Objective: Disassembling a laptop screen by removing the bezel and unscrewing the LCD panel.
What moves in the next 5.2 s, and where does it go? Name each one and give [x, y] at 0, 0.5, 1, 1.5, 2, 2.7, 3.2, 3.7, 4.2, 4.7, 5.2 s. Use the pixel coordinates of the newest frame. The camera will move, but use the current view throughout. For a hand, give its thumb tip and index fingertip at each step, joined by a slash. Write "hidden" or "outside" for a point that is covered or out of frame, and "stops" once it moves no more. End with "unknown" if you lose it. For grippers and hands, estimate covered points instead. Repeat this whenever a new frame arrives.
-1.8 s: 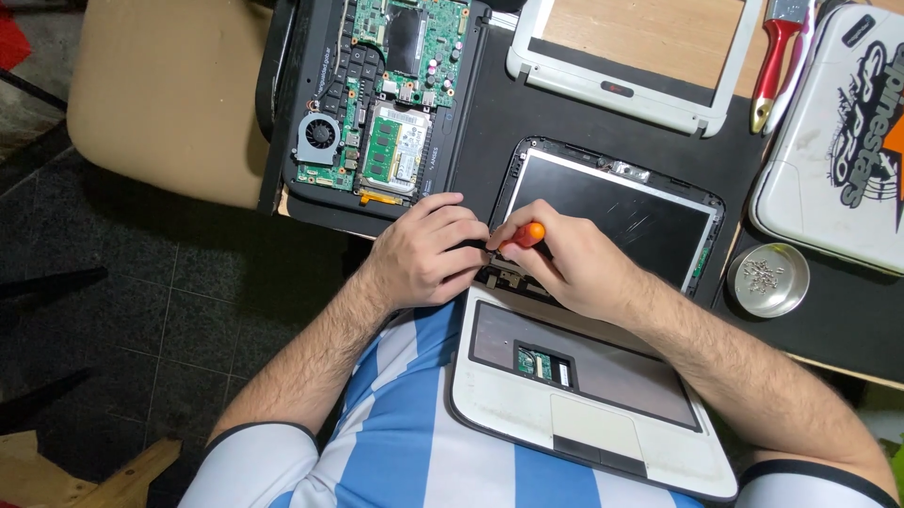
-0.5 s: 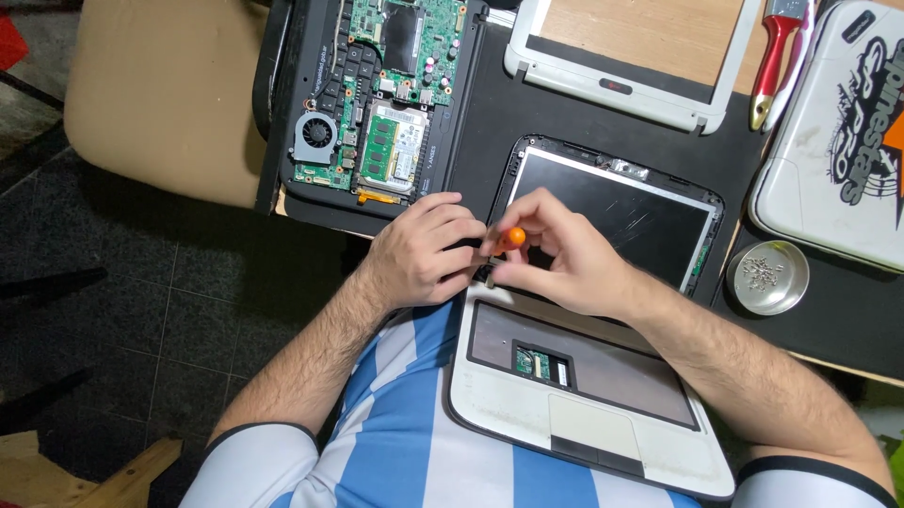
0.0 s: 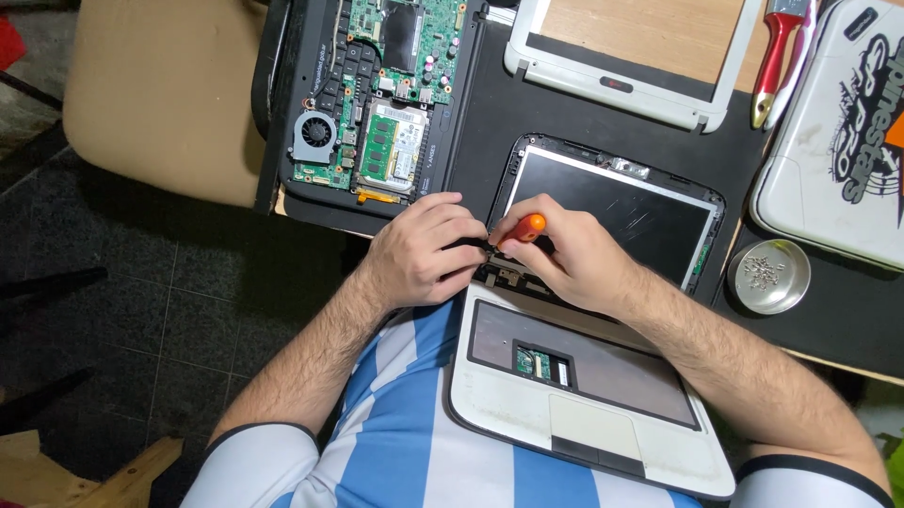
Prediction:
orange and red screwdriver: [521, 231] [838, 269] outside [638, 130] [574, 111] [547, 125] [541, 136] [542, 129] [544, 130] [542, 126] [560, 120]
silver-edged LCD panel: [610, 220] [616, 229] [627, 231] [603, 235] stops
left hand: [480, 257]/[476, 259] [494, 252]/[497, 254] [519, 227]/[528, 229] [531, 217]/[528, 181] stops
right hand: [502, 241]/[502, 223] [788, 253]/[794, 255] [869, 265]/[869, 274] [597, 151]/[656, 78] [544, 131]/[575, 77] [547, 130]/[547, 73] [548, 123]/[528, 118] [558, 118]/[525, 112] [553, 122]/[539, 98] [551, 118]/[527, 106] [554, 114]/[544, 99]

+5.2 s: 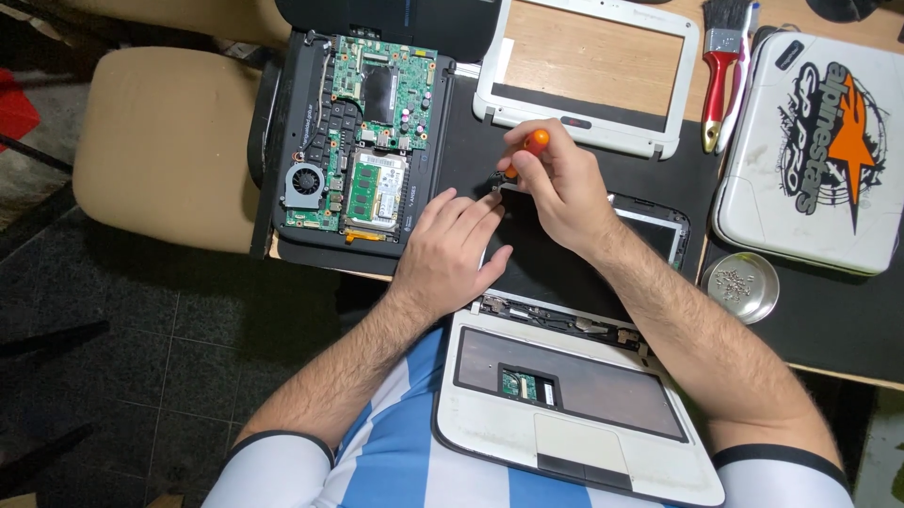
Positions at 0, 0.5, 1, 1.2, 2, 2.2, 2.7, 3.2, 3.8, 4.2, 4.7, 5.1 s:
orange and red screwdriver: [524, 155] [523, 156] [524, 156] [518, 160] [507, 166] [511, 160] [519, 161] [520, 162] [520, 161] [529, 160] [751, 248] [855, 297]
left hand: [510, 246]/[503, 208] [512, 244]/[502, 209] [512, 244]/[502, 207] [513, 244]/[501, 207] [509, 246]/[500, 212] [510, 245]/[500, 212] [510, 244]/[501, 208] [511, 245]/[502, 209] [511, 245]/[501, 210] [511, 245]/[501, 210] [510, 244]/[507, 219] [502, 237]/[508, 229]
right hand: [518, 150]/[509, 138] [517, 153]/[510, 143] [520, 151]/[512, 142] [509, 155]/[503, 145] [505, 164]/[496, 148] [495, 178]/[500, 137] [513, 164]/[513, 147] [513, 164]/[514, 147] [510, 164]/[513, 149] [518, 162]/[522, 146] [705, 248]/[728, 239] [823, 280]/[828, 287]

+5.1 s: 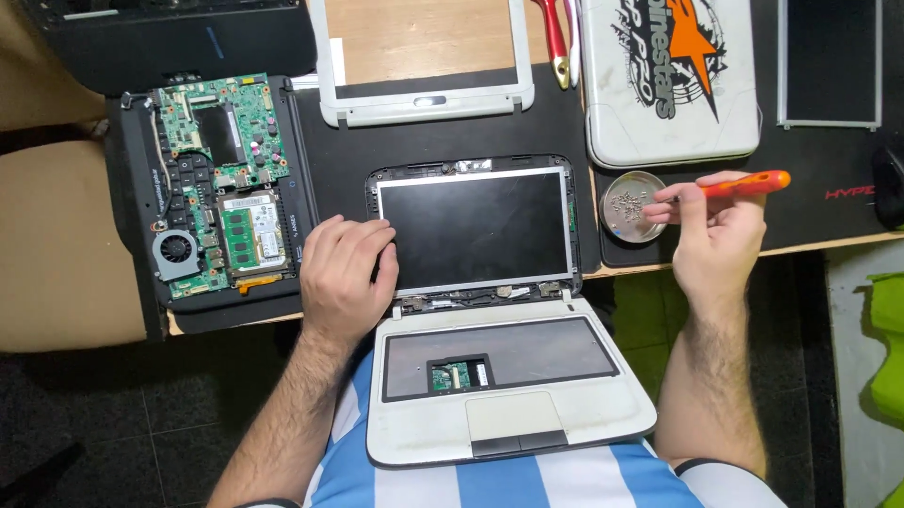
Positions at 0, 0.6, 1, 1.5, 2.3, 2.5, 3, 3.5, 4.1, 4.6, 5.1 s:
orange and red screwdriver: [723, 189] [621, 254] [620, 244] [650, 250] [629, 214] [620, 214] [566, 143] [589, 125] [650, 187] [647, 225] [643, 236]
white netbook laptop: [490, 310] [485, 313] [484, 315] [481, 324] [461, 264] [460, 266] [455, 271] [451, 271] [445, 258] stops
silver-edged LCD panel: [476, 230] [473, 231] [474, 232] [473, 234] [456, 171] [458, 170] [457, 174] [463, 181] [467, 208] [472, 275] [467, 294]
left hand: [388, 242]/[391, 233] [391, 285]/[374, 223] [408, 294]/[372, 230] [373, 291]/[342, 230] [346, 231]/[316, 172] [347, 230]/[306, 163] [387, 164]/[357, 109] [366, 159]/[361, 129] [341, 235]/[347, 228] [342, 271]/[350, 262] [341, 283]/[349, 278]
right hand: [693, 182]/[699, 187] [604, 260]/[594, 275] [598, 257]/[588, 270] [629, 255]/[610, 273] [600, 219]/[585, 229] [594, 219]/[580, 231] [540, 151]/[549, 116] [562, 149]/[567, 139] [581, 212]/[625, 208] [574, 265]/[622, 243] [575, 270]/[620, 253]

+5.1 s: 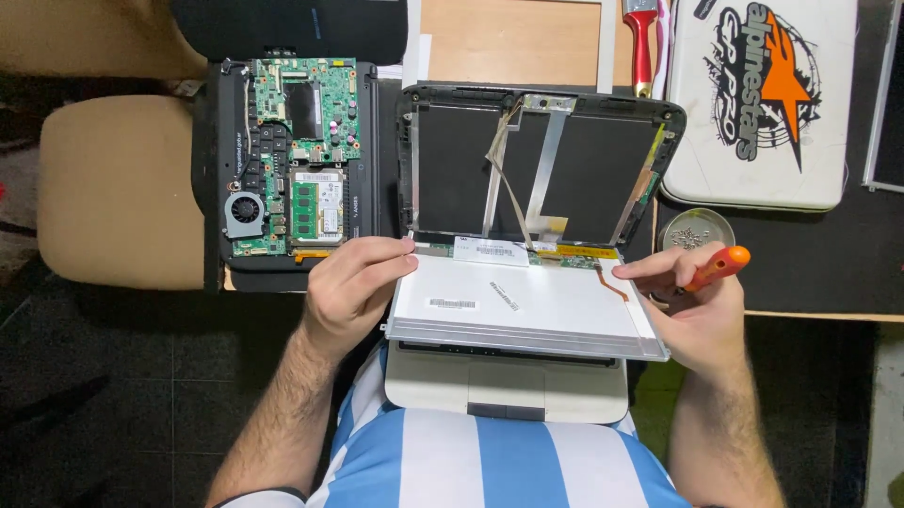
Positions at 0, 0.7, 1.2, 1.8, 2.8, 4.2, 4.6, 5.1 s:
orange and red screwdriver: [710, 271] [683, 274] [672, 270] [677, 244] [617, 268] [615, 272] [613, 274] [693, 301]
left hand: [402, 265]/[411, 261] [407, 264]/[416, 272] [398, 261]/[415, 269] [510, 264]/[505, 264] [536, 242]/[527, 243] [531, 244]/[527, 242] [531, 240]/[525, 240] [474, 236]/[488, 230]
right hand: [630, 294]/[682, 285] [609, 299]/[659, 285] [608, 303]/[649, 291] [637, 251]/[636, 246] [575, 265]/[603, 257] [575, 269]/[601, 259] [573, 268]/[597, 257] [651, 279]/[663, 276]

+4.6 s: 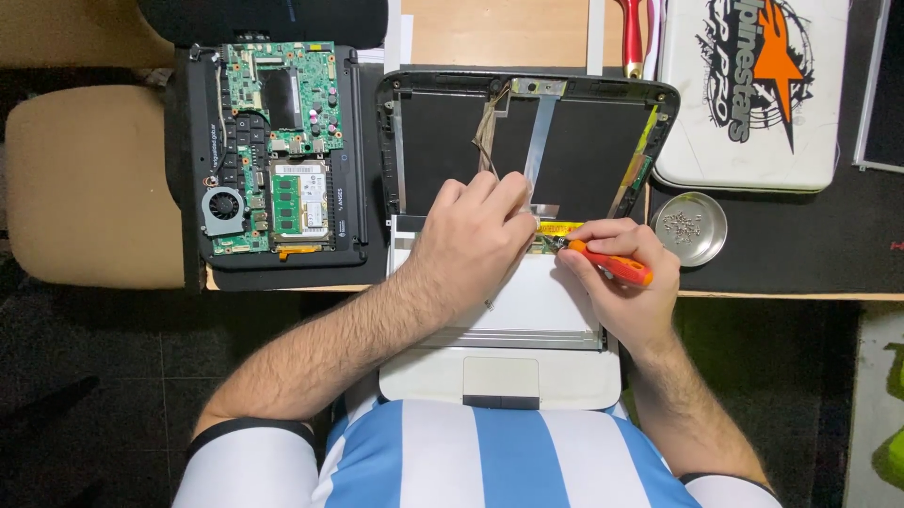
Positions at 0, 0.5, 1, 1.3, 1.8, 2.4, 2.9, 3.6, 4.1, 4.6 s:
orange and red screwdriver: [605, 261] [686, 287] [639, 311] [675, 308] [699, 281] [780, 279] outside [870, 176] [675, 291] [653, 232]
white netbook laptop: [510, 243] [510, 243] [510, 243] [510, 243] [510, 243] [510, 243] [510, 243] [510, 243] [511, 254] [507, 182]
silver-edged LCD panel: [506, 284] [498, 285] [496, 285] [517, 280] [495, 288] [565, 290] [799, 89] [776, 76] [768, 79] [768, 79]
left hand: [521, 228]/[515, 228] [462, 227]/[476, 220] [396, 274]/[398, 269] [393, 286]/[398, 274] [379, 275]/[394, 277] [437, 250]/[467, 243] [471, 271]/[453, 295] [414, 251]/[410, 279] [412, 285]/[388, 219] [417, 219]/[391, 159]
right hand: [565, 255]/[589, 244] [643, 266]/[655, 262] [611, 272]/[600, 267] [633, 277]/[627, 277] [665, 281]/[669, 272] [698, 306]/[756, 302] [848, 183]/[889, 224] [791, 162]/[845, 182] [642, 298]/[655, 306] [623, 243]/[636, 251]

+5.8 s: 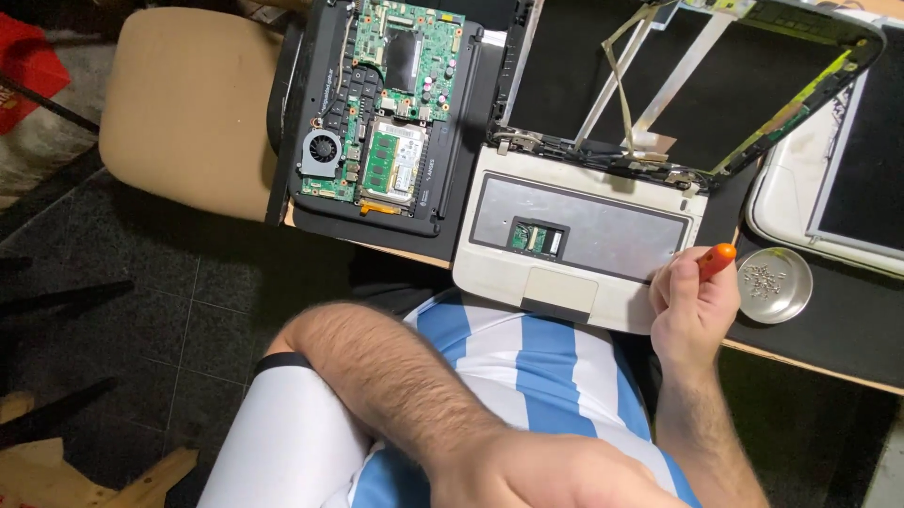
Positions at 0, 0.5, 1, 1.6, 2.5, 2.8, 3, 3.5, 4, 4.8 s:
orange and red screwdriver: [708, 264] [703, 263] [700, 265] [760, 276] [726, 261] [713, 256] [716, 267] [716, 253] [727, 251] [755, 253]
right hand: [687, 262]/[672, 274] [682, 262]/[667, 265] [679, 264]/[665, 269] [747, 270]/[725, 255] [721, 254]/[747, 233] [722, 266]/[742, 225] [729, 272]/[737, 261] [765, 255]/[731, 236] [748, 255]/[750, 227] [762, 249]/[761, 232]

